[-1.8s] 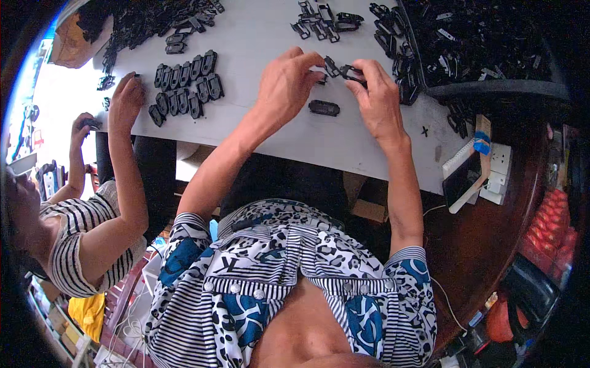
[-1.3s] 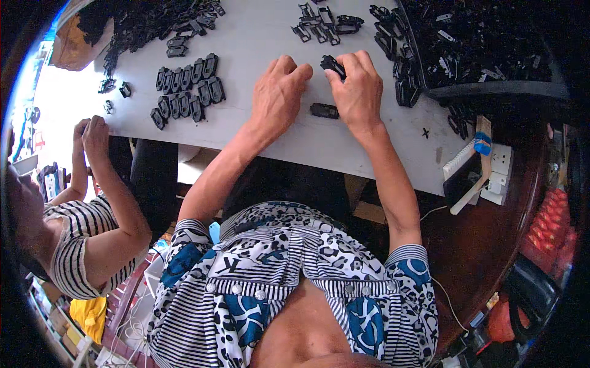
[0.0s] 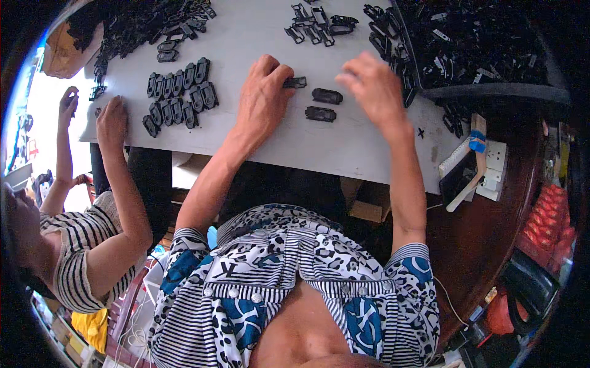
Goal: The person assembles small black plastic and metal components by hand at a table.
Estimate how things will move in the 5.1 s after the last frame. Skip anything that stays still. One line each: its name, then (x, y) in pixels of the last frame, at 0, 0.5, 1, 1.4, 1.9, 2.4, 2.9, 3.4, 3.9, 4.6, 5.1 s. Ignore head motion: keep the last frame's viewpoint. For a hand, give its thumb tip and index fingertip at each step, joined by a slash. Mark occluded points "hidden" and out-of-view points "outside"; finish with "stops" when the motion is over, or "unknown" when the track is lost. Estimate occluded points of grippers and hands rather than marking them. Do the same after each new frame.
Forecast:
black oval plastic buckle: hidden (360, 52) (359, 45) (359, 44) (362, 67) (348, 73) (327, 74) (324, 76) (329, 88) stops
black oval plastic buckle: hidden hidden hidden hidden (306, 30) (297, 56) (292, 54) (293, 57) (290, 52) (346, 58) (357, 65)
dark metal clip insert: (295, 83) (319, 78) (323, 78) (323, 78) (323, 78) (323, 78) hidden hidden hidden hidden hidden
dark metal clip insert: hidden hidden hidden hidden hidden hidden hidden hidden hidden (296, 35) (304, 48)
left hand: (290, 90)/(290, 74) (311, 85)/(316, 67) (351, 55)/(346, 41) (347, 28)/(362, 39) (294, 18)/(312, 24) (290, 44)/(305, 51) (287, 46)/(298, 48) (287, 48)/(298, 49) (271, 39)/(297, 43) (286, 41)/(297, 28) (295, 52)/(295, 46)
right hand: (341, 81)/(351, 74) (365, 57)/(367, 46) (355, 56)/(361, 33) (353, 53)/(355, 34) (356, 74)/(361, 53) (349, 84)/(353, 67) (331, 84)/(335, 72) (330, 86)/(332, 72) (338, 73)/(340, 58) (347, 61)/(345, 44) (360, 69)/(367, 54)

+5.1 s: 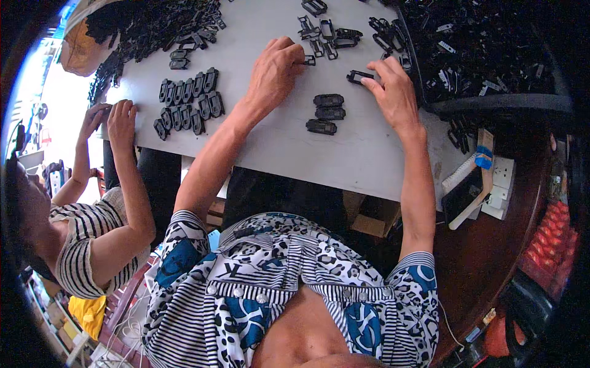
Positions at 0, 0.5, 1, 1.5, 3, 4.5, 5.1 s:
black oval plastic buckle: (360, 77) (357, 72) (354, 70) (324, 73) (333, 94) stops
black oval plastic buckle: hidden hidden hidden hidden (364, 61) (335, 69) (341, 86)
dark metal clip insert: (307, 61) (313, 59) (321, 73) hidden hidden hidden hidden
left hand: (299, 64)/(299, 59) (308, 54)/(316, 54) (313, 74)/(314, 60) (318, 83)/(321, 65) (316, 51)/(329, 49) (329, 78)/(334, 58) (326, 45)/(339, 42)
right hand: (363, 82)/(370, 66) (358, 86)/(360, 73) (356, 79)/(360, 63) (341, 82)/(336, 66) (360, 65)/(372, 57) (343, 78)/(343, 66) (390, 63)/(384, 53)

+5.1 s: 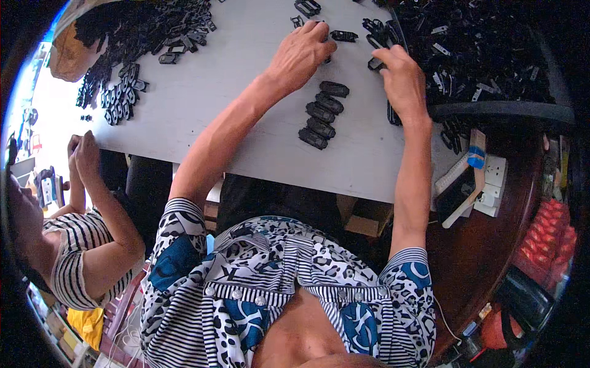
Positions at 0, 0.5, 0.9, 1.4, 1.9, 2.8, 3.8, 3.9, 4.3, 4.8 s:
black oval plastic buckle: (376, 63) (355, 62) (351, 64) (348, 53) (344, 51) (366, 63) (337, 69) (340, 75) stops
black oval plastic buckle: (344, 36) (344, 36) (344, 36) (344, 36) (344, 36) (344, 36) (344, 36) (344, 36) (340, 38) (361, 47)
dark metal clip insert: hidden hidden hidden hidden hidden hidden hidden hidden (306, 39) (333, 59)
left hand: (320, 47)/(332, 45) (327, 62)/(339, 53) (344, 57)/(350, 46) (330, 56)/(328, 46) (336, 54)/(332, 50) (322, 70)/(323, 55) (324, 72)/(327, 57) (313, 60)/(315, 47) (298, 42)/(300, 29) (325, 59)/(328, 46)
right hand: (384, 65)/(378, 55) (354, 65)/(353, 54) (353, 49)/(347, 36) (349, 53)/(348, 42) (341, 60)/(344, 43) (371, 65)/(362, 58) (343, 70)/(349, 65) (345, 71)/(348, 67) (341, 38)/(344, 31) (365, 58)/(368, 46)

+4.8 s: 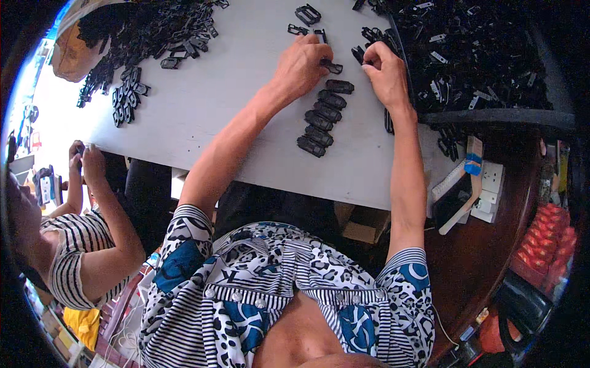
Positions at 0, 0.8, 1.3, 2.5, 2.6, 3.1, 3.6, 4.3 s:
black oval plastic buckle: (311, 146) (311, 146) (311, 146) hidden hidden (197, 128) (167, 123) (132, 118)
black oval plastic buckle: (319, 136) (319, 136) (319, 136) (319, 134) (317, 132) (214, 124) (142, 114) (140, 115)
black oval plastic buckle: (319, 121) (319, 121) (319, 121) (318, 120) (315, 119) (221, 117) (147, 108) (147, 108)
black oval plastic buckle: (327, 111) (327, 111) (327, 111) (327, 110) (325, 109) (233, 111) (155, 107) (155, 107)
black oval plastic buckle: (332, 99) (332, 99) (332, 99) (332, 101) (329, 99) (243, 106) (163, 105) (163, 105)
black oval plastic buckle: (339, 86) (339, 86) (339, 86) (339, 88) (338, 89) (258, 101) (173, 103) (173, 103)
black oval plastic buckle: (360, 55) (354, 37) (351, 52) (348, 79) (347, 85) (264, 99) (183, 102) (183, 102)
left hand: (323, 67)/(327, 53) (349, 50)/(342, 47) (320, 71)/(325, 54) (313, 157)/(322, 142) (308, 153)/(316, 139) (216, 137)/(215, 124) (145, 117)/(142, 106) (297, 33)/(303, 24)
right hand: (363, 65)/(366, 54) (353, 36)/(352, 48) (344, 61)/(350, 50) (344, 87)/(345, 69) (343, 90)/(347, 74) (263, 98)/(276, 83) (205, 89)/(216, 70) (327, 43)/(332, 37)

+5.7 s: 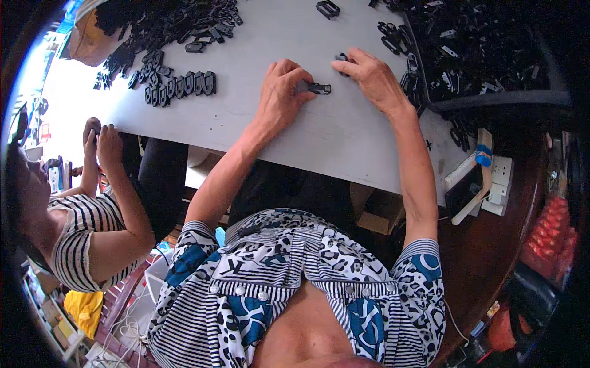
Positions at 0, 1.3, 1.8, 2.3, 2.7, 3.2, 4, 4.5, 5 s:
black oval plastic buckle: (343, 63) (310, 79) (216, 75) stops
bunch of dark metal clips: hidden hidden hidden hidden hidden (216, 16) (249, 16) (289, 57) (289, 38)
left hand: (310, 96)/(311, 78) (297, 98)/(297, 78) (220, 105)/(219, 89) (236, 60)/(240, 44) (196, 58)/(197, 45) (180, 55)/(189, 34) (210, 34)/(209, 9) (243, 1)/outside (282, 24)/outside
right hand: (352, 71)/(337, 63) (312, 86)/(318, 76) (219, 74)/(226, 64) (228, 3)/outside (217, 3)/(212, 1) outside (245, 15)/outside outside (301, 11)/outside

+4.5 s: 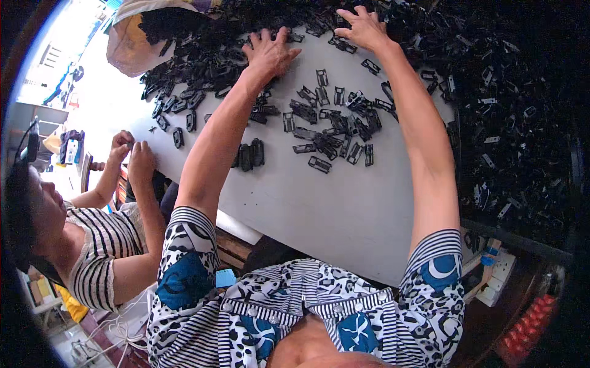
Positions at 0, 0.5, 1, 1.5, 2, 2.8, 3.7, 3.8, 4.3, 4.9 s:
dark metal clip insert: hidden hidden hidden (350, 194) (357, 205) (359, 216) (349, 227) stops
black oval plastic buckle: hidden hidden hidden hidden hidden hidden (430, 235) (427, 243) (415, 248) (356, 233)
bunch of dark metal clips: (332, 124) (337, 109) (349, 128) (355, 184) stops
left hand: (296, 50)/(282, 27) (333, 92)/(339, 62) (322, 129)/(332, 107) (323, 173)/(337, 159) (345, 207)/(358, 196) (354, 225)/(367, 210) (348, 236)/(350, 219) (347, 237)/(352, 219) (333, 230)/(345, 215) (337, 232)/(345, 217)
right hand: (337, 30)/(338, 11) (356, 83)/(350, 66) (374, 143)/(369, 121) (398, 204)/(402, 184) (399, 226)/(404, 215) (382, 228)/(388, 224) (420, 229)/(429, 235) (419, 237)/(428, 243) (419, 253)/(419, 243) (356, 242)/(363, 231)

